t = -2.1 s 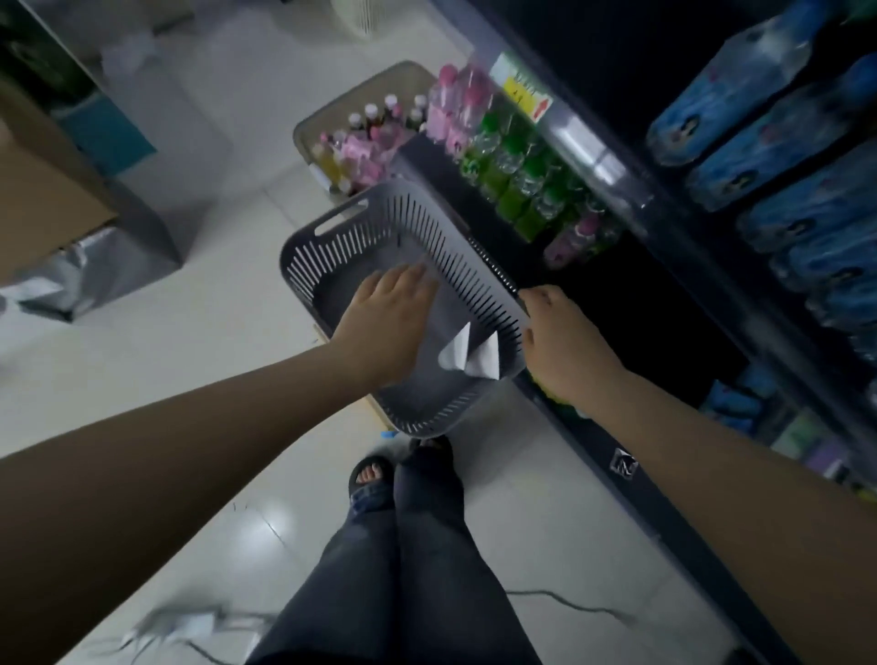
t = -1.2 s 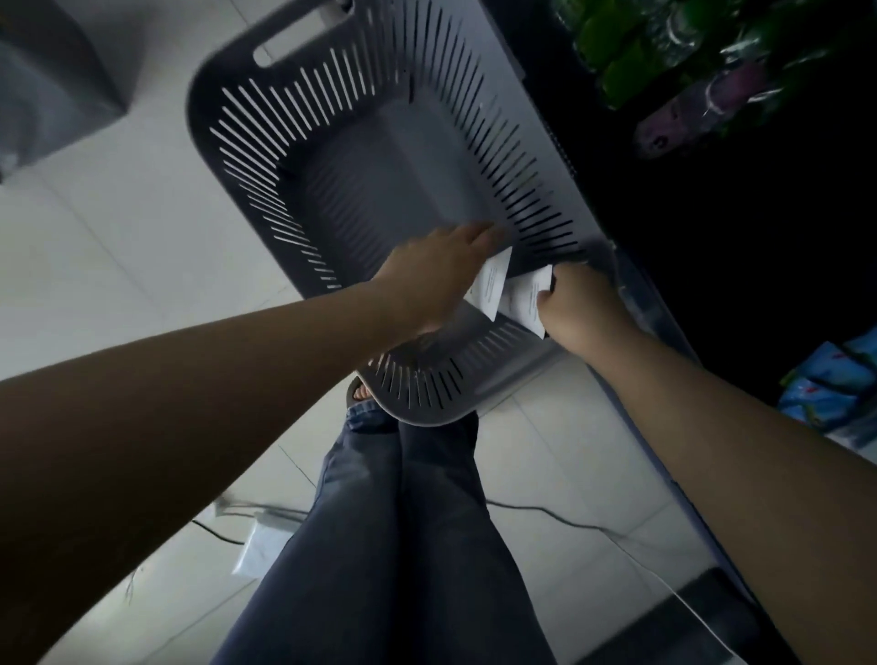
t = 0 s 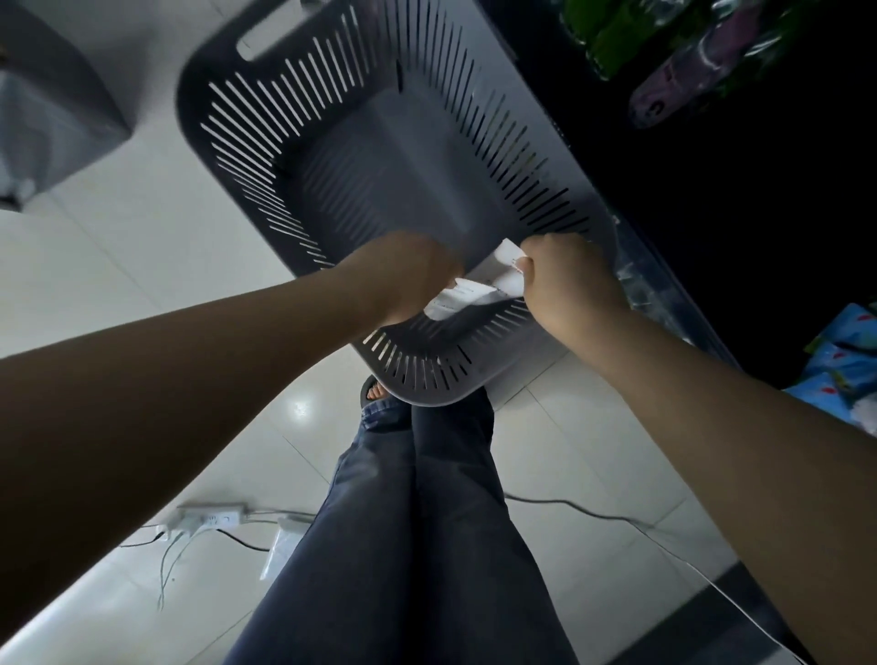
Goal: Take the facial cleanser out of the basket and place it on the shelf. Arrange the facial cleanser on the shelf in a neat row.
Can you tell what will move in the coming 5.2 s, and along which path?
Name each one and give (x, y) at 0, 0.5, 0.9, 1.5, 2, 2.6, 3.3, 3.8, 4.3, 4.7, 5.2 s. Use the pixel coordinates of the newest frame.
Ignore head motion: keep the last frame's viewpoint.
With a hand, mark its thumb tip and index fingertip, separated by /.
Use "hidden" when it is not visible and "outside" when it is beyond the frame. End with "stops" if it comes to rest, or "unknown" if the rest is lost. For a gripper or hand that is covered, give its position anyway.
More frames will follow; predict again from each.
white FLORAL cleanser tube: (456, 298) (448, 254) (605, 143) hidden hidden hidden hidden hidden hidden hidden hidden
white FLORAL cleanser tube: (496, 271) (535, 225) outside hidden hidden hidden hidden hidden hidden hidden hidden
left hand: (432, 271)/(449, 272) (432, 202)/(426, 223) unknown
right hand: (532, 262)/(529, 269) (581, 175)/(586, 211) unknown

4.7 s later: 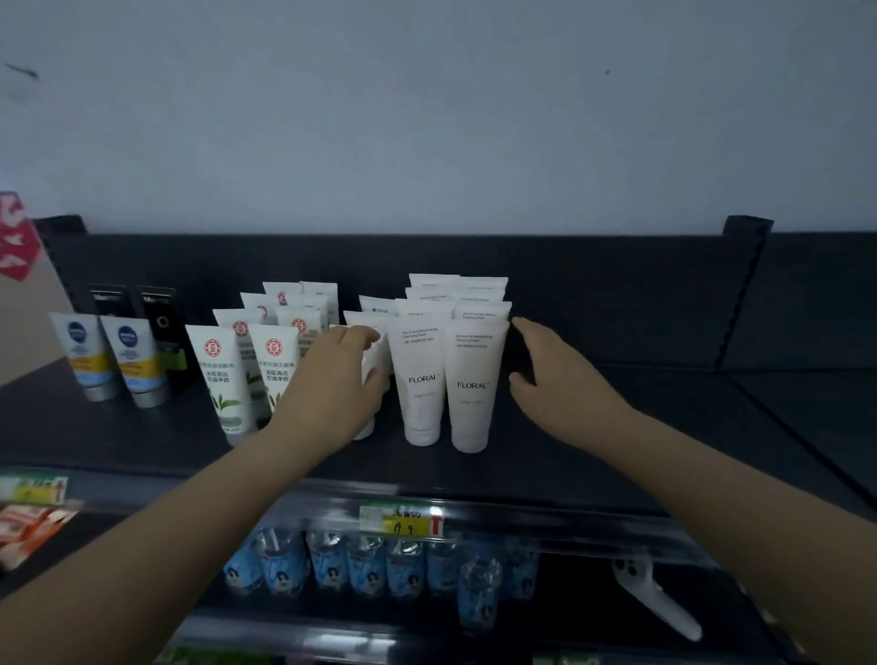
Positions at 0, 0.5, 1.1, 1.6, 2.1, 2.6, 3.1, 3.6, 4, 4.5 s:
left hand: (379, 361)/(376, 326) (387, 322)/(388, 290) (417, 257)/(432, 239) (421, 280)/(430, 279) (416, 278)/(427, 280) (417, 277)/(428, 279) (415, 271)/(424, 261) (427, 301)/(434, 298) stops
right hand: (506, 364)/(497, 331) (519, 335)/(514, 288) (490, 248)/(482, 241) (493, 282)/(485, 285) (499, 279)/(491, 282) (500, 279)/(491, 282) (496, 256)/(491, 255) (479, 296)/(473, 299) (488, 296)/(481, 294) (492, 295)/(485, 295)

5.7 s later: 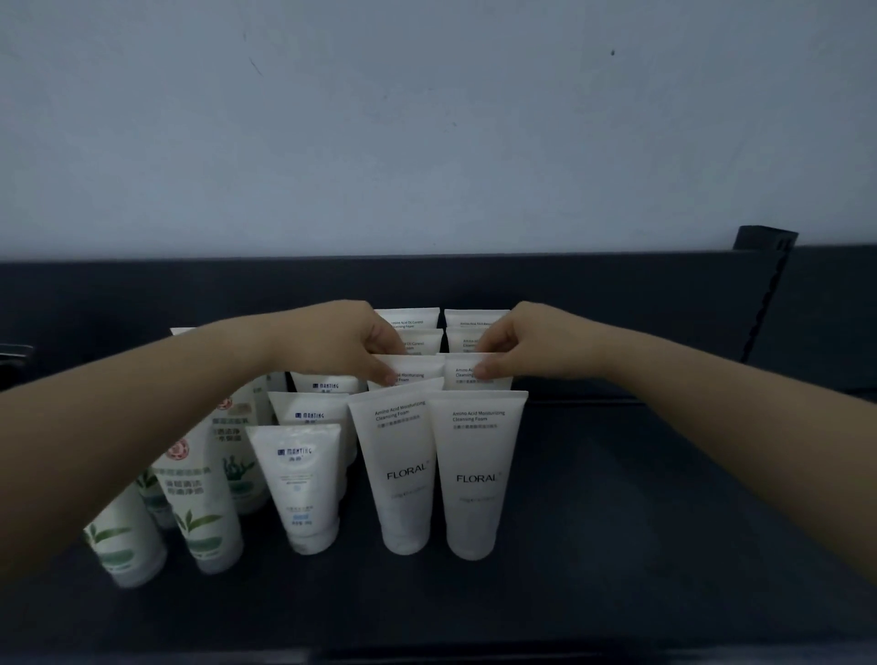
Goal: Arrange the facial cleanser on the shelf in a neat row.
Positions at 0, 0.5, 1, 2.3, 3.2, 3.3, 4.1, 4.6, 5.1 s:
white FLORAL cleanser tube: (474, 474) (474, 474) (474, 474) (473, 478) (496, 473) stops
left hand: (399, 381)/(411, 377) (404, 377)/(411, 372) (403, 371)/(406, 366) (406, 415)/(413, 402) (395, 411)/(416, 399) (396, 409)/(414, 398) (395, 410)/(415, 396) (395, 410)/(415, 396) (380, 383)/(397, 373)
right hand: (470, 372)/(472, 375) (485, 369)/(497, 380) (485, 369)/(493, 378) (466, 383)/(460, 386) (495, 405)/(483, 395) (492, 407)/(481, 397) (493, 406)/(480, 403) (494, 405)/(480, 403) (479, 372)/(469, 370)

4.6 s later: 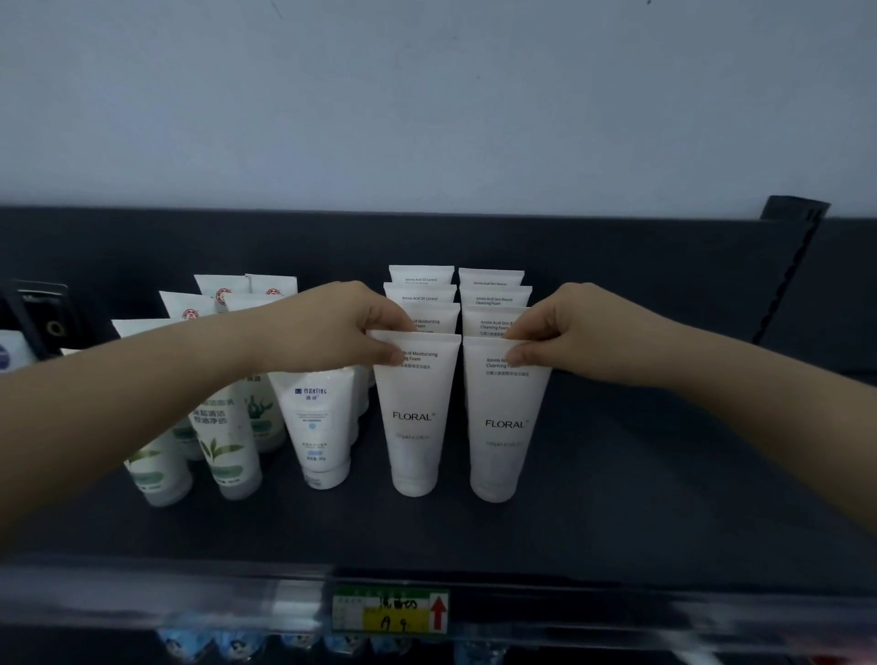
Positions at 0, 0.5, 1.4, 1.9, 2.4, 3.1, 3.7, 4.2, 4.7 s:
left hand: (408, 356)/(427, 345) (394, 326)/(411, 319) (265, 257)/(286, 255) (339, 284)/(351, 280) (339, 295)/(344, 297) (332, 280)/(342, 280) (333, 314)/(336, 313) (333, 317)/(336, 315) (319, 324)/(324, 323)
right hand: (503, 355)/(490, 353) (490, 321)/(480, 319) (336, 258)/(332, 259) (363, 283)/(364, 280) (369, 295)/(370, 294) (355, 280)/(360, 278) (347, 316)/(354, 313) (349, 316)/(354, 316) (329, 324)/(336, 325)

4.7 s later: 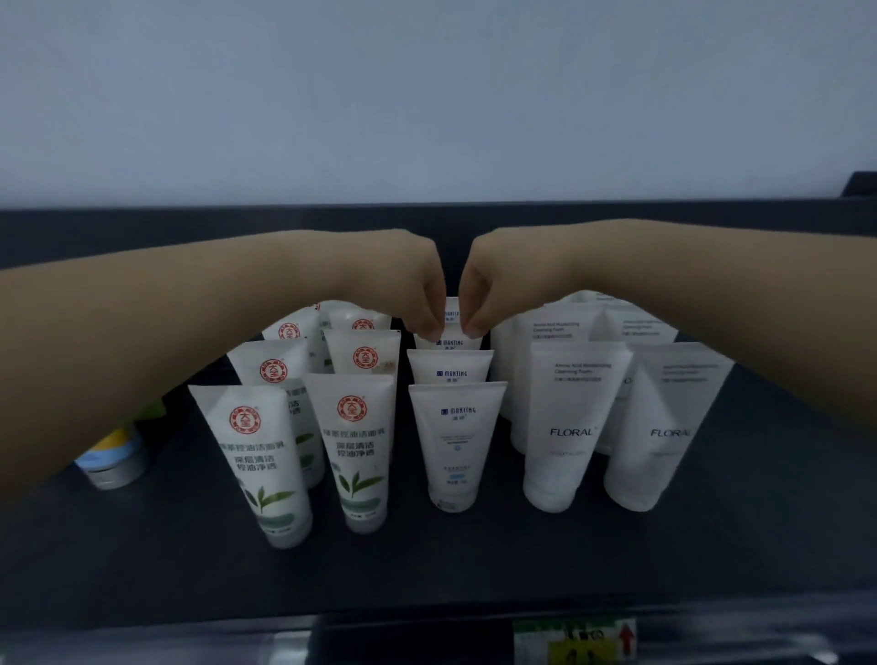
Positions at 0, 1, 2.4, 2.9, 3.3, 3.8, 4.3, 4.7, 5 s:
left hand: (447, 334)/(444, 333) (449, 352)/(446, 347) (452, 384)/(441, 375) (453, 388)/(445, 380) (454, 387)/(448, 379) (459, 388)/(452, 380) (411, 282)/(420, 291) (302, 242)/(318, 239) (285, 285)/(299, 277)
right hand: (462, 335)/(462, 335) (473, 349)/(477, 350) (463, 383)/(465, 378) (473, 379)/(475, 377) (478, 379)/(478, 376) (477, 384)/(482, 379) (443, 305)/(438, 310) (387, 250)/(382, 254) (367, 273)/(362, 264)

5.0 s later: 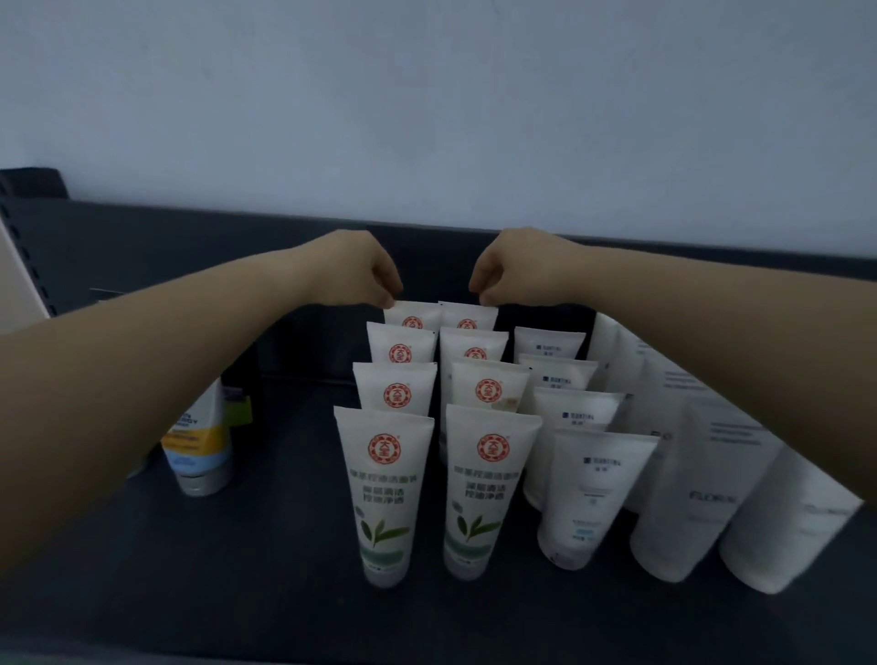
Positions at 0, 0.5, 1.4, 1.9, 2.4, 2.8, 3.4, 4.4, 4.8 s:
green tea cleanser tube with red logo: (474, 344) (474, 344) (474, 344) (474, 344) (462, 343) (462, 344) (459, 344) (454, 359) (454, 359)
left hand: (393, 302)/(402, 295) (385, 303)/(393, 308) (385, 305)/(392, 307) (411, 306)/(410, 309) (404, 352)/(401, 346) (405, 348)/(398, 343) (404, 347)/(399, 339) (395, 290)/(396, 294) (402, 401)/(407, 399)
right hand: (478, 298)/(468, 288) (471, 310)/(463, 309) (473, 317)/(467, 311) (463, 314)/(464, 320) (466, 350)/(466, 343) (466, 350)/(468, 342) (466, 351)/(469, 340) (499, 284)/(491, 283) (472, 389)/(469, 379)

